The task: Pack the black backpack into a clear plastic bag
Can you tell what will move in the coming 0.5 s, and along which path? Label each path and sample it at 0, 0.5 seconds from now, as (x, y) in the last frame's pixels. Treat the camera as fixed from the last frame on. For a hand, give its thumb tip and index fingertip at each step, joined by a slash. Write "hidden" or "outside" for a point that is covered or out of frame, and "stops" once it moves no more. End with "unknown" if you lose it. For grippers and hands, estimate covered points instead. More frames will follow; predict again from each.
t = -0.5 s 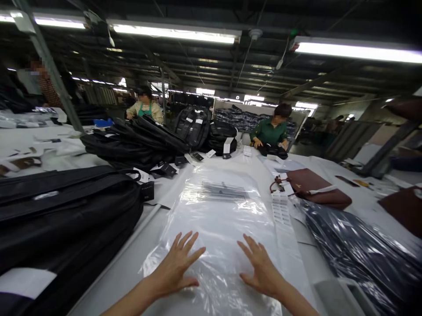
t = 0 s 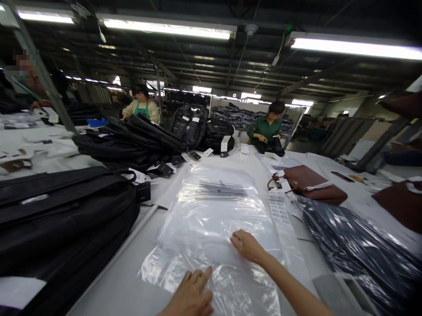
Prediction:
left hand: (207, 311)/(207, 300) (208, 312)/(214, 293)
right hand: (233, 240)/(232, 240) (226, 244)/(222, 242)

